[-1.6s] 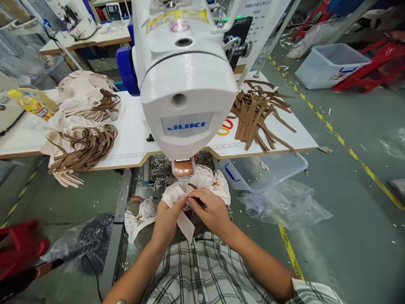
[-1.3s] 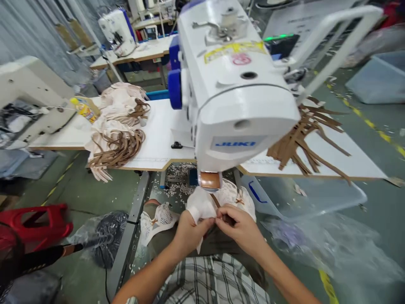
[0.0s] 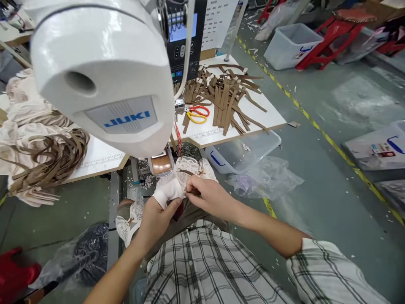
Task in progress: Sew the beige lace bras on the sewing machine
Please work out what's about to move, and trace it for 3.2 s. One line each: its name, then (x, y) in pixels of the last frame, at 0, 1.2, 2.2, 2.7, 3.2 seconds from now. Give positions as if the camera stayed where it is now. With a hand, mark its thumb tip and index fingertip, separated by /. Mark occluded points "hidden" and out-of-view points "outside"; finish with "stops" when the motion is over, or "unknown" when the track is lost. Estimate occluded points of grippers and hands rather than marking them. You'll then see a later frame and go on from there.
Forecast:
beige lace bra: (184, 180) (179, 179) (164, 176) stops
short brown strap: (187, 173) (199, 168) (168, 160) hidden hidden
left hand: (182, 197)/(183, 186) (175, 193)/(175, 189) (161, 192)/(164, 172) (166, 190)/(164, 169) (167, 187)/(165, 168)
right hand: (191, 194)/(190, 193) (185, 193)/(190, 195) (167, 166)/(172, 166) (167, 162)/(164, 162) (169, 161)/(164, 160)

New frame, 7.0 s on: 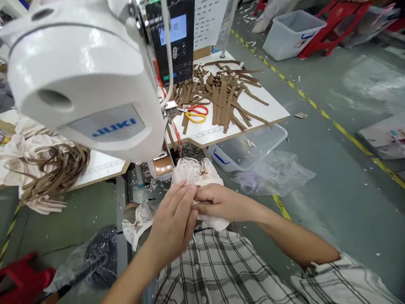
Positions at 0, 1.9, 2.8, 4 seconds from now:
beige lace bra: (197, 182) (188, 179) (182, 185) (178, 185)
red and yellow scissors: (195, 113) (211, 145) (204, 206) (201, 143)
left hand: (190, 211)/(193, 198) (165, 188)/(166, 188) (165, 192)/(169, 199) (160, 191)/(164, 201)
right hand: (191, 207)/(201, 213) (215, 154)/(211, 140) (208, 208)/(199, 198) (203, 152)/(202, 141)

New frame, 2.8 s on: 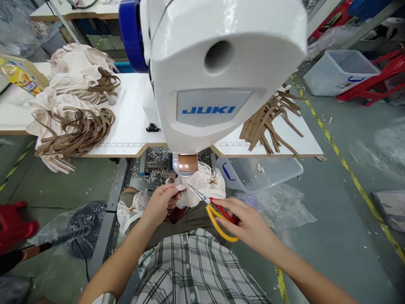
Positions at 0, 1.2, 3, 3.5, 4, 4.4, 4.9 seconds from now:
beige lace bra: (199, 186) (197, 184) (187, 174) (187, 174) (188, 173) (188, 171) (194, 169)
red and yellow scissors: (216, 214) (230, 150) hidden hidden hidden (239, 134) (239, 134)
left hand: (181, 187)/(182, 195) (177, 184)/(177, 195) (188, 186)/(183, 163) (187, 185)/(182, 162) (186, 185)/(181, 162) (187, 186)/(182, 162) (186, 183)/(177, 163)
right hand: (220, 216)/(212, 203) (232, 160)/(233, 148) unknown

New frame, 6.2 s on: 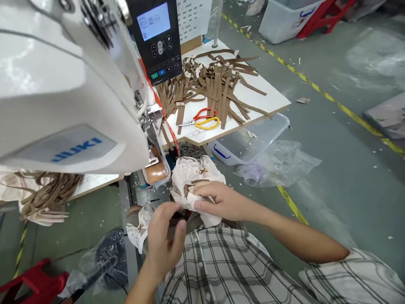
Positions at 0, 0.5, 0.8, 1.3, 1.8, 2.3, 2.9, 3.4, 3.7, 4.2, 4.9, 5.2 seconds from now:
beige lace bra: (196, 182) (193, 183) (192, 183) (197, 187) (214, 171) (195, 181) (208, 167) stops
beige lace bra: (139, 228) (139, 228) (139, 228) (139, 228) (139, 228) (139, 229) (223, 218) (194, 217) (204, 217) (202, 210) (199, 201) (189, 199)
short brown strap: (189, 187) (173, 197) (169, 198) (182, 178) hidden hidden hidden hidden hidden hidden hidden hidden
short brown strap: hidden hidden hidden hidden hidden hidden hidden hidden (184, 183) (267, 134) (215, 171) (206, 179)
left hand: (183, 222)/(184, 203) (183, 219)/(188, 225) (183, 220)/(189, 229) (205, 221)/(184, 197) (173, 200)/(173, 186) (134, 235)/(137, 245) (187, 188)/(194, 182) (181, 192)/(184, 179) (199, 202)/(201, 185) unknown
right hand: (193, 203)/(207, 208) (199, 211)/(199, 215) (198, 213)/(196, 218) (193, 199)/(192, 203) unknown

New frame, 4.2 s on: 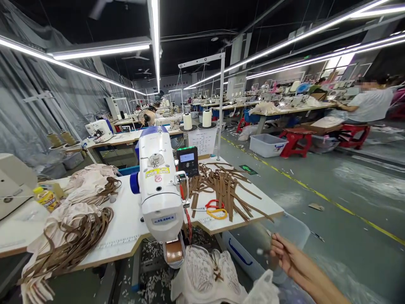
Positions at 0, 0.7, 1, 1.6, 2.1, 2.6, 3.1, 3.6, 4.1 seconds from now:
beige lace bra: outside (216, 291) (208, 282) (209, 287) (194, 300) (193, 298) (199, 286) (202, 283) (202, 282)
short brown strap: (271, 236) (231, 264) (222, 269) (216, 273) (211, 277) (208, 299) hidden hidden hidden
right hand: (270, 232)/(276, 237) (221, 259)/(224, 267) (210, 301)/outside (207, 290)/(208, 295) outside (195, 300)/outside (200, 280)/(197, 286) (202, 285)/(210, 294) (201, 288)/(204, 298)

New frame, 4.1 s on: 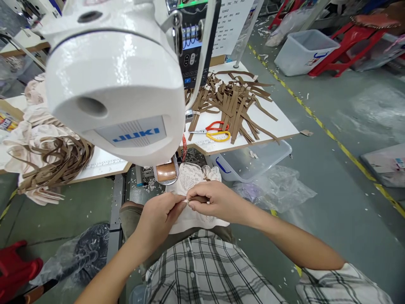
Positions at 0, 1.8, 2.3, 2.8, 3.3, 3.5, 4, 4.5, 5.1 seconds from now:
beige lace bra: (193, 203) (192, 187) (193, 186) (191, 187) (185, 188) (186, 189) (167, 240) (179, 222) (186, 218)
short brown strap: hidden hidden hidden hidden hidden hidden (145, 206) (163, 201) (168, 210)
left hand: (182, 201)/(185, 201) (162, 182)/(165, 172) (164, 180)/(165, 169) (163, 182)/(165, 172) (158, 185)/(154, 175) (157, 185)/(156, 181) (146, 215)/(142, 233) (154, 197)/(162, 200) (163, 197)/(166, 207)
right hand: (190, 202)/(192, 208) (176, 163)/(166, 161) (175, 162)/(163, 157) (174, 161)/(163, 154) (175, 166)/(171, 152) (181, 169)/(180, 168) (150, 221)/(145, 207) (163, 210)/(160, 210) (170, 202)/(165, 203)

